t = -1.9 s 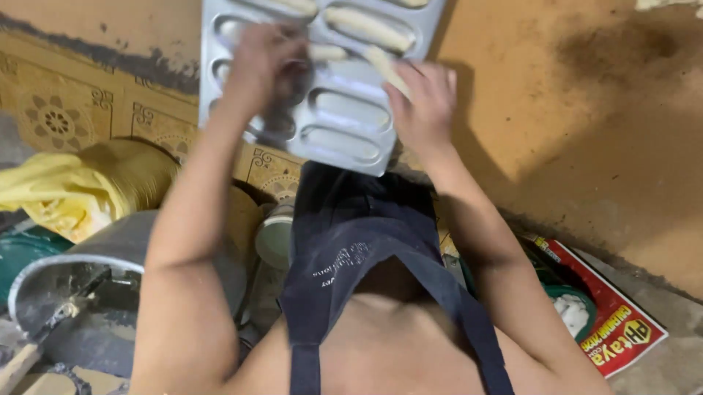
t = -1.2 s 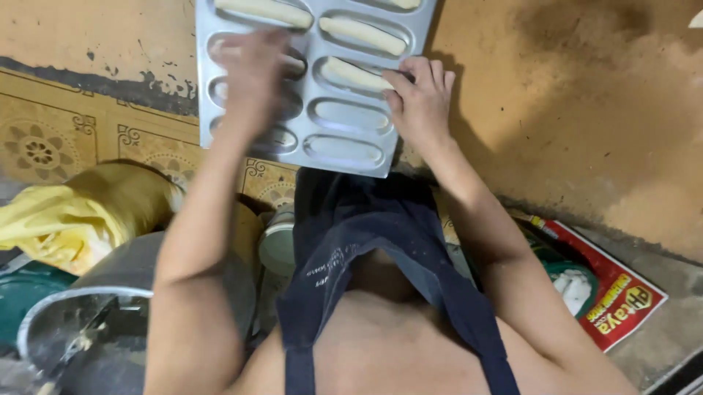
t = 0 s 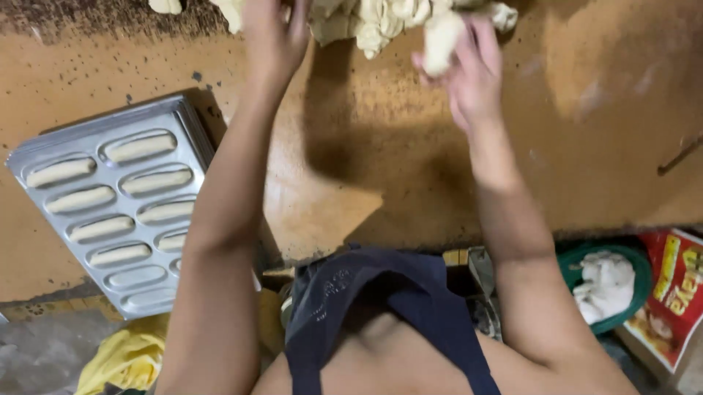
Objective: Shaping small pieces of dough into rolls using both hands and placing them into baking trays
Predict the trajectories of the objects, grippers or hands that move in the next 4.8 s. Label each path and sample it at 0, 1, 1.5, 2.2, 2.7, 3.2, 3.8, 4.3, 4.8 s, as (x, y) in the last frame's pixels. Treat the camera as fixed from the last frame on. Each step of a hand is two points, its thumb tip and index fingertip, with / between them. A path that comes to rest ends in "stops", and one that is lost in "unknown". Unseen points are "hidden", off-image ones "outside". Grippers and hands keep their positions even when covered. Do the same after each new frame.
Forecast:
dough roll: hidden (292, 163) (285, 143) (293, 160) (295, 119) (294, 129) (291, 107) (229, 245) (120, 279)
dough roll: (442, 42) (396, 164) (391, 154) (400, 163) (396, 117) (393, 119) (394, 103) (274, 219) (155, 302)
right hand: (460, 26)/(452, 7) (374, 167)/(387, 144) (370, 112)/(385, 104) (382, 158)/(394, 127) (365, 73)/(401, 36) (347, 93)/(392, 45) (368, 84)/(400, 40) (308, 205)/(305, 200) (138, 278)/(128, 279)

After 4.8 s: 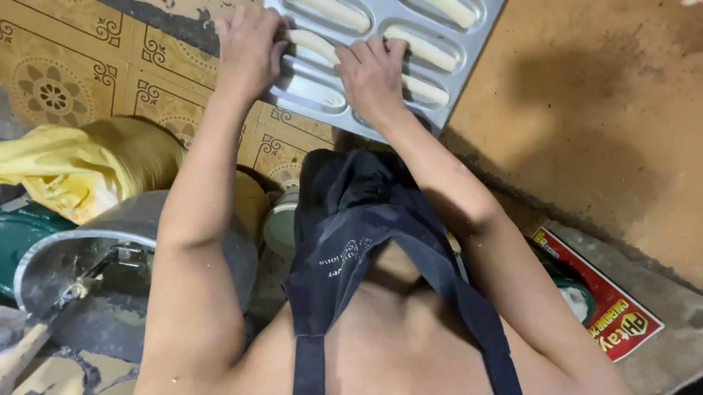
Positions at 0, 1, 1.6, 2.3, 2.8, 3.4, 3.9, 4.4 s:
dough roll: (311, 44) (327, 49) stops
dough roll: hidden hidden hidden (572, 47) (583, 49) (597, 50) (586, 59) (490, 68)
dough roll: hidden hidden outside (639, 115) (647, 107) (622, 115) (634, 117) (665, 63)
left hand: (284, 39)/(283, 32) (392, 72)/(400, 39) outside (614, 55)/outside (603, 65)/(629, 28) (594, 78)/(613, 37) (565, 92)/(576, 72) unknown
right hand: (338, 58)/(339, 48) (549, 86)/(558, 77) outside (630, 54)/(680, 30) (637, 81)/(638, 84) (611, 82)/(635, 66) (604, 120)/(621, 96) (613, 60)/(663, 31)

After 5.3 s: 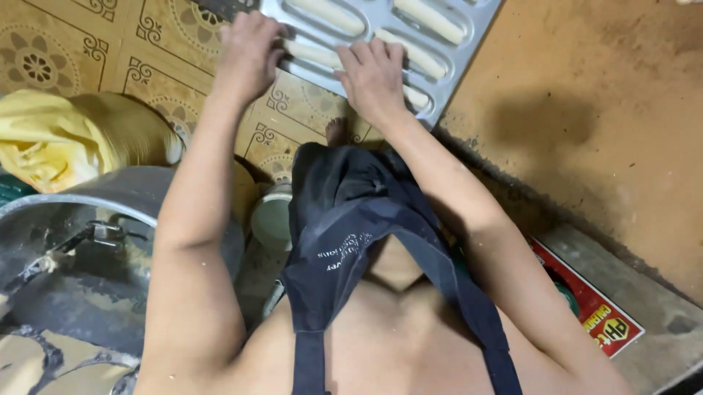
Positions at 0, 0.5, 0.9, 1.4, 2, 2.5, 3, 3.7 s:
metal baking tray with oval molds: (379, 33) (379, 33) (379, 33) outside outside outside outside hidden
dough roll: (404, 93) (396, 91) (399, 98) outside outside outside outside hidden
left hand: (283, 49)/(285, 42) (348, 86)/(359, 60) (352, 72)/(358, 72) (286, 61)/(275, 51) outside outside outside outside
right hand: (337, 66)/(339, 46) (418, 106)/(419, 93) (432, 98)/(437, 96) (476, 72)/(482, 70) outside outside (663, 34)/(684, 21) (588, 86)/(615, 67)

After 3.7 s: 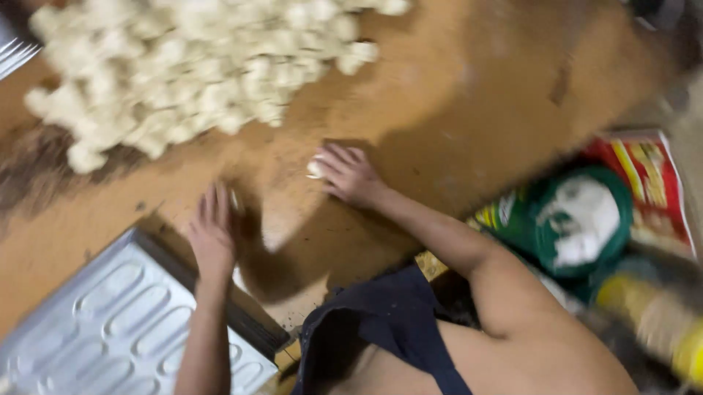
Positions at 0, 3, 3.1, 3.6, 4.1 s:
dough roll: (228, 200) (213, 242) stops
dough roll: (320, 167) (326, 181) stops
left hand: (233, 212)/(220, 182) (294, 165)/(291, 193) (297, 166)/(286, 192) (296, 174)/(282, 195) (291, 173)/(280, 193)

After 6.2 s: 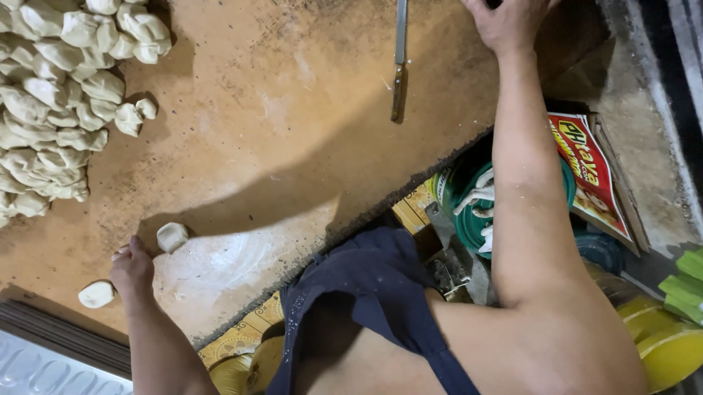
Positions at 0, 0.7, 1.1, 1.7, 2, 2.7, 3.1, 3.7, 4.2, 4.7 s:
dough roll: (97, 294) (97, 294) (117, 278) (126, 287) (104, 291) (75, 287) (97, 302) (98, 317) hidden hidden
dough roll: (172, 236) (172, 236) (179, 231) (180, 236) (178, 245) (157, 215) (167, 240) (153, 260) outside outside
left hand: (130, 235)/(139, 249) (117, 272)/(101, 269) (84, 280)/(56, 268) (114, 301)/(107, 296) (91, 271)/(51, 257) (54, 255)/(19, 236) (111, 273)/(56, 263) (113, 314)/(104, 307) unknown

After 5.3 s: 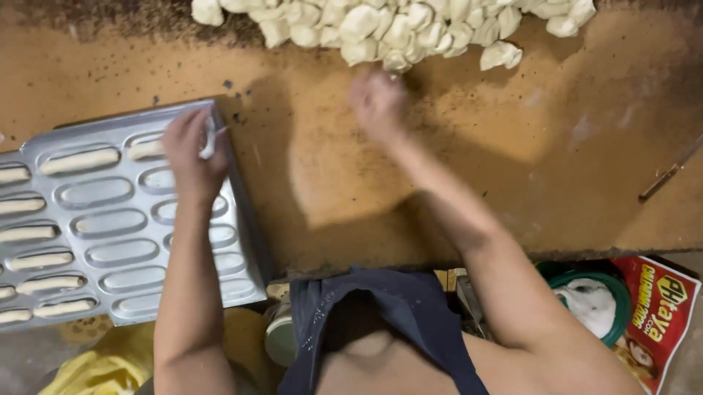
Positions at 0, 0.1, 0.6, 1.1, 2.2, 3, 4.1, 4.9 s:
dough roll: hidden hidden (331, 81) hidden (311, 157) (313, 143) (112, 196) (86, 200)
dough roll: hidden hidden (445, 138) hidden (413, 152) (420, 141) (177, 181) (185, 179)
left hand: (218, 124)/(209, 107) (298, 52)/(293, 35) (308, 102)/(322, 84) (369, 131)/(343, 88) (352, 151)/(346, 110) (359, 129)/(332, 87) (110, 206)/(100, 189) (169, 191)/(167, 175)
right hand: (357, 85)/(363, 90) (415, 2)/(413, 7) (428, 150)/(440, 140) (389, 117)/(418, 76) (393, 124)/(421, 91) (389, 114)/(424, 80) (179, 190)/(176, 174) (203, 178)/(190, 170)

